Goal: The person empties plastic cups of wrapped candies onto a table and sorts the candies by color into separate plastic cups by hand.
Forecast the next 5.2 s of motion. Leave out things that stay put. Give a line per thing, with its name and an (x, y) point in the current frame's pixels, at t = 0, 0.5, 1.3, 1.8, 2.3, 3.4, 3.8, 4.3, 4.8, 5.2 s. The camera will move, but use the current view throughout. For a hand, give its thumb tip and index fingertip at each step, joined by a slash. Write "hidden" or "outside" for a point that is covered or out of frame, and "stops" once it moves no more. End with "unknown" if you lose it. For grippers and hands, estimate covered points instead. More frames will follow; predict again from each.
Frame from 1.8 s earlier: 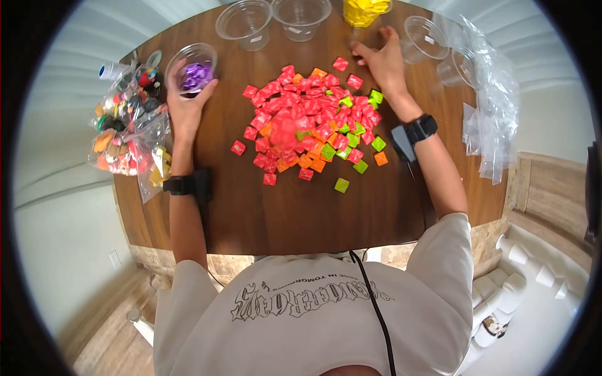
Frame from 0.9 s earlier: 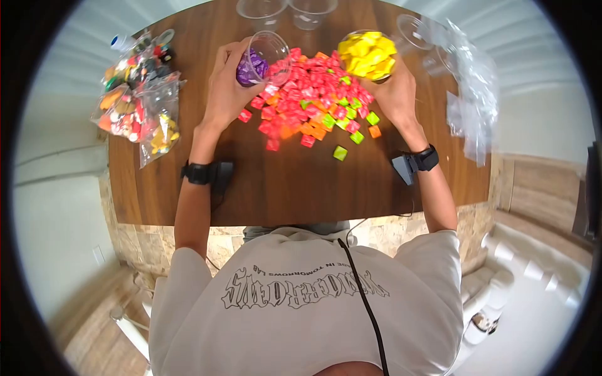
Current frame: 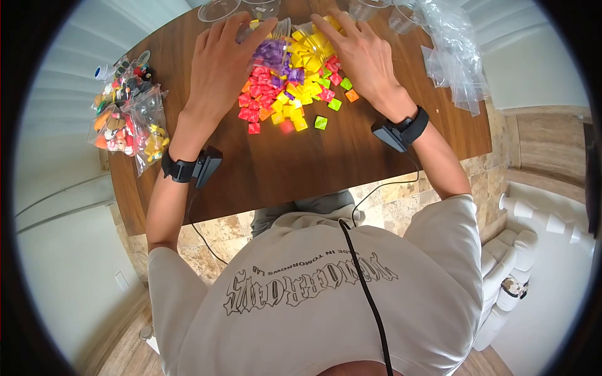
clear plastic cup: (266, 42) (260, 37) (220, 44) (186, 36) (269, 34) (186, 35) stops
clear plastic cup: (318, 38) (312, 36) (353, 22) (407, 31) (412, 33) (407, 25) (407, 28) (407, 28) (408, 22) (334, 135)
purple wrapped candies: (272, 56) (289, 83) stops
yellow wrapped candies: (309, 58) (306, 54) (305, 73) stops
left hand: (244, 55)/(274, 20) (247, 52)/(272, 10) (226, 64)/(207, 33) (202, 45)/(178, 38) (241, 53)/(258, 26) (203, 48)/(176, 44) (213, 80)/(196, 68) (231, 108)/(222, 95) (248, 130)/(237, 104) (286, 132)/(288, 105)
right hand: (344, 43)/(319, 19) (336, 38)/(307, 13) (354, 38)/(365, 9) (390, 44)/(414, 35) (395, 44)/(418, 34) (392, 39)/(414, 39) (386, 80)/(386, 76) (382, 79)/(381, 73) (404, 33)/(414, 26) (349, 157)/(352, 151)

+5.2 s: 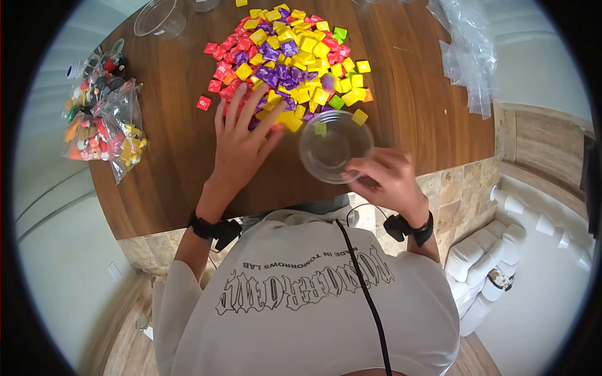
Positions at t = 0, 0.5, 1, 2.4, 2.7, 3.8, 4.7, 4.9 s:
clear plastic cup: (336, 147) (284, 160) stops
handful of purple candies: hidden hidden hidden (228, 119) (241, 114) (288, 102) (212, 98) (197, 111)
handful of purple candies: hidden hidden hidden hidden (363, 86) (335, 140) (352, 99) (329, 92)
left hand: (278, 132)/(281, 103) (251, 130)/(247, 99) (244, 132)/(239, 110) (245, 109)/(237, 95) (250, 106)/(248, 92) (286, 115)/(285, 101) (231, 91)/(221, 85) (197, 83)/(207, 93)
right hand: (350, 169)/(355, 165) (353, 164)/(347, 148) (340, 110)/(338, 99) (329, 107)/(335, 96) (367, 73)/(351, 73) (326, 128)/(322, 119) (345, 78)/(334, 84) (294, 92)/(305, 72)

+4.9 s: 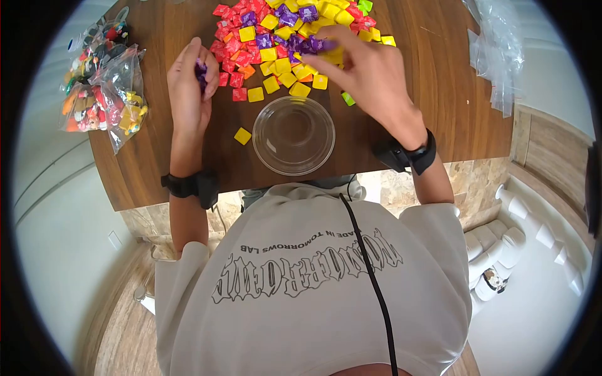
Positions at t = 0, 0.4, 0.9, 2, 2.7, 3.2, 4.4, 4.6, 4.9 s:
handful of purple candies: (201, 75) (258, 58) (235, 46) (256, 79) (189, 51) (221, 27) (221, 65) (315, 153) (317, 145)
handful of purple candies: (352, 62) (309, 48) (383, 50) (373, 49) (375, 35) (319, 35) (355, 62) (315, 80) (325, 68)
left hand: (202, 45)/(214, 56) (273, 55)/(276, 31) (255, 38)/(252, 29) (259, 86)/(254, 69) (181, 30)/(197, 21) (238, 27)/(239, 12) (254, 71)/(248, 55) (311, 163)/(303, 143) (306, 146)/(311, 126)
right hand: (311, 59)/(326, 39) (306, 59)/(315, 41) (388, 27)/(374, 46) (336, 41)/(339, 36) (383, 6)/(370, 12) (311, 38)/(325, 26) (326, 61)/(322, 57) (313, 85)/(308, 66) (314, 76)/(317, 64)

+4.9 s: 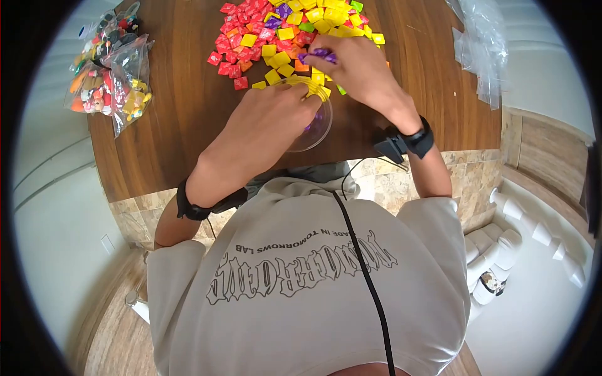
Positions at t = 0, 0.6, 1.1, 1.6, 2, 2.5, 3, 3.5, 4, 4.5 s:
handful of purple candies: (321, 56) (298, 108) hidden hidden hidden hidden hidden hidden hidden hidden
left hand: (303, 124)/(308, 105) (270, 86)/(271, 79) (261, 55)/(258, 48) (252, 24)/(254, 11) outside outside outside outside (294, 51)/(285, 44) (337, 104)/(336, 90)
right hand: (311, 63)/(313, 54) (301, 106)/(301, 96) (289, 104)/(303, 106) (312, 32)/(312, 24) (294, 36)/(292, 27) (275, 44)/(275, 33) outside outside outside (359, 102)/(361, 81)

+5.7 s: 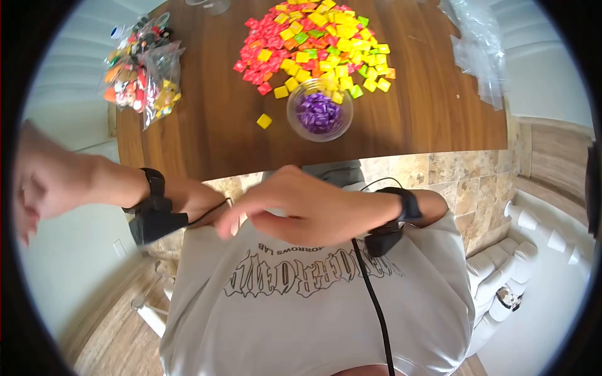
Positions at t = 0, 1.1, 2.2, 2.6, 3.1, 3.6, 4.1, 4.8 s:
clear plastic cup: (320, 110) (448, 13) outside outside outside hidden hidden hidden
clear plastic cup: hidden outside outside outside (309, 112) (315, 108) stops
purple wrapped candies: (319, 113) (442, 17) outside outside outside hidden hidden hidden
handful of yellow candies: hidden hidden hidden hidden hidden hidden (282, 81) (299, 87)
right hand: (262, 216)/(231, 203) (435, 18)/(456, 1) outside outside (336, 141)/(334, 133) (346, 98)/(352, 77) (345, 91)/(353, 74) (341, 91)/(347, 76)

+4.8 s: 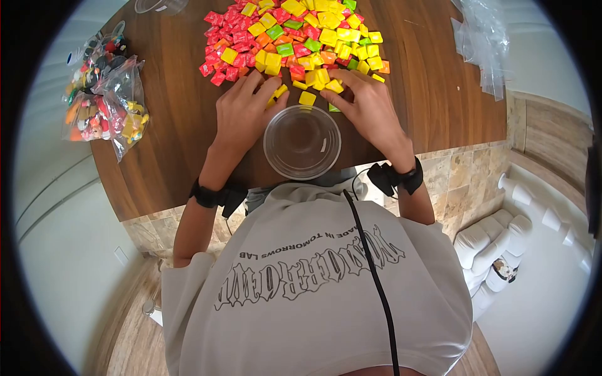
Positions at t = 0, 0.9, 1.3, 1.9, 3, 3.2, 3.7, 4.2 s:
handful of yellow candies: (277, 94) (220, 91) (237, 110) (259, 101) (235, 98) (242, 95) (276, 102) (264, 93)
handful of yellow candies: (333, 86) (355, 84) hidden hidden hidden (324, 91) (342, 77) (345, 69)
left hand: (284, 95)/(278, 81) (203, 78)/(218, 63) (244, 96)/(245, 91) (268, 103)/(252, 93) (226, 77)/(248, 84) (236, 76)/(254, 83) (272, 99)/(279, 74) (275, 101)/(275, 76)
right hand: (327, 95)/(334, 76) (352, 71)/(347, 73) (311, 104)/(335, 74) (317, 96)/(343, 75) (320, 98)/(332, 77) (320, 98)/(328, 79) (345, 71)/(339, 71) (317, 64)/(322, 65)

